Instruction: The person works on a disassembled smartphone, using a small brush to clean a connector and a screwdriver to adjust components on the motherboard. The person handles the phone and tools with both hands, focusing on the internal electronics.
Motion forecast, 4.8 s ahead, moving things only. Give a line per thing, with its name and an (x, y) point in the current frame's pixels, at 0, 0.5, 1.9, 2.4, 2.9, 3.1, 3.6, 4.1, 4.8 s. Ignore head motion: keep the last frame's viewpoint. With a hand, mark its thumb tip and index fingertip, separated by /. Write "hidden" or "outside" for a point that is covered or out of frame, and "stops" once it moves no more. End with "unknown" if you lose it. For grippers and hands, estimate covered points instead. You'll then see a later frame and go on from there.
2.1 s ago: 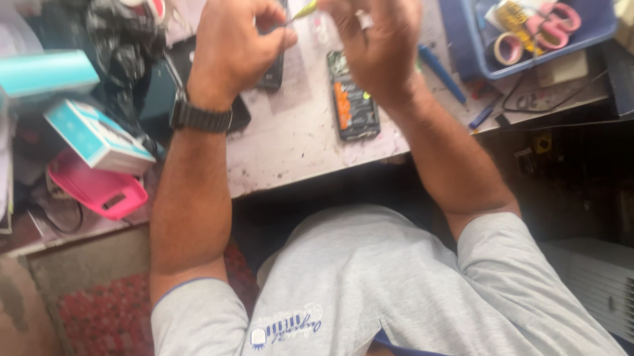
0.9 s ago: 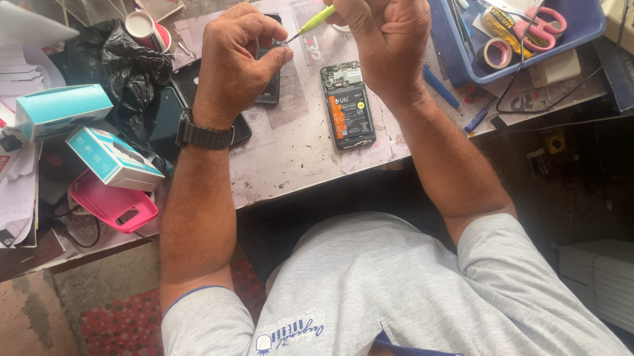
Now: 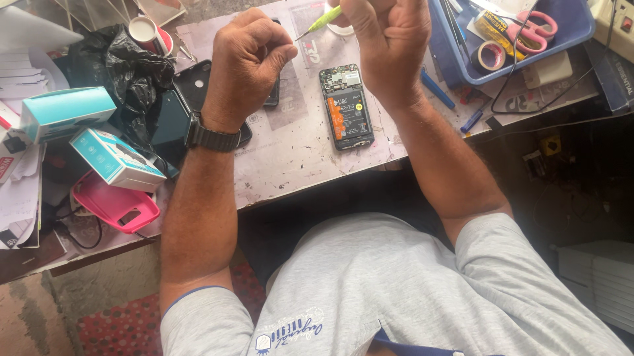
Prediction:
lime green precision screwdriver: (335, 13) (335, 14) (344, 16) (350, 24) (353, 27) (355, 27) (356, 31) stops
left hand: (297, 48)/(289, 49) (299, 52)/(293, 51) (300, 48)/(293, 47) (303, 49)/(294, 46) (307, 52)/(296, 50) (308, 56)/(297, 54) stops
right hand: (349, 1)/outside (342, 5)/outside (361, 5)/outside (369, 19)/outside (361, 27)/outside stops

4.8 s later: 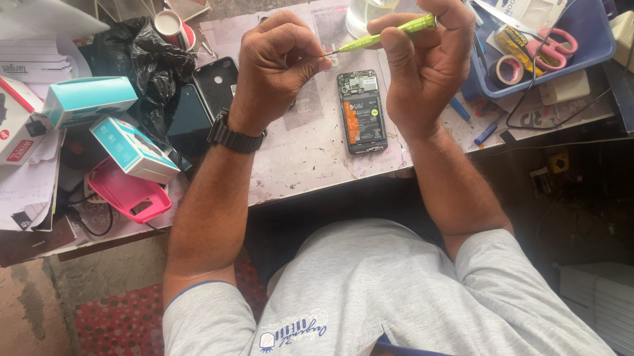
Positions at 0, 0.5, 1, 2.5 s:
right hand: (389, 36)/(423, 2) (388, 37)/(421, 3) (391, 31)/outside (380, 46)/(423, 1)

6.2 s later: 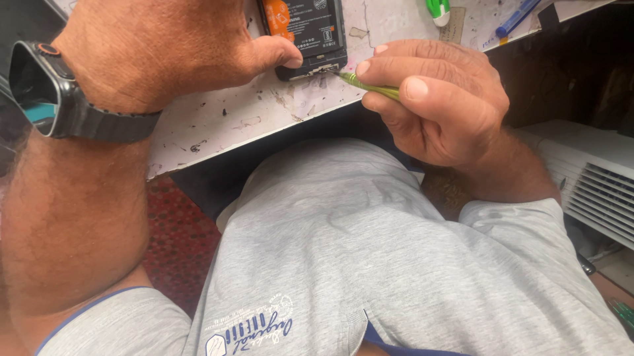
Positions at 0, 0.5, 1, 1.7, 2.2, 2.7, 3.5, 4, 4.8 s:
lime green precision screwdriver: (378, 88) (369, 92) (345, 89) (368, 118) (356, 108) (352, 112) (355, 118) (345, 103) (352, 104)
right hand: (360, 104)/(402, 77) (351, 105)/(389, 77) (353, 99)/(361, 78) (350, 113)/(337, 108) (353, 105)/(344, 98) (352, 105)/(342, 98) (340, 115)/(336, 99) (342, 112)/(339, 81) (364, 112)/(362, 95)

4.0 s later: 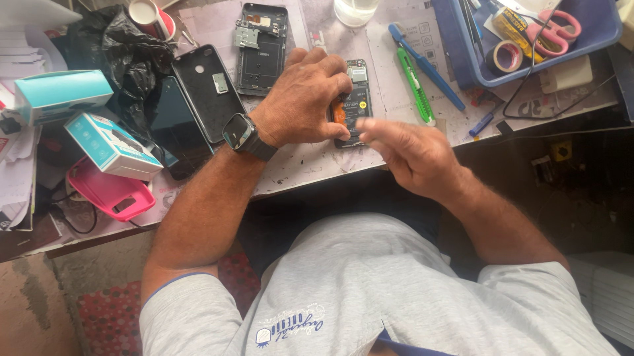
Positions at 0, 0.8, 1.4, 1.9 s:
lime green precision screwdriver: (371, 138) (373, 135) (385, 128) (350, 125)
left hand: (348, 140)/(346, 94) (348, 140)/(345, 95) (348, 138)/(344, 93) (331, 38)/(337, 49)
right hand: (369, 147)/(367, 125) (380, 143)/(377, 127) (366, 137)/(379, 107) (361, 130)/(374, 130)

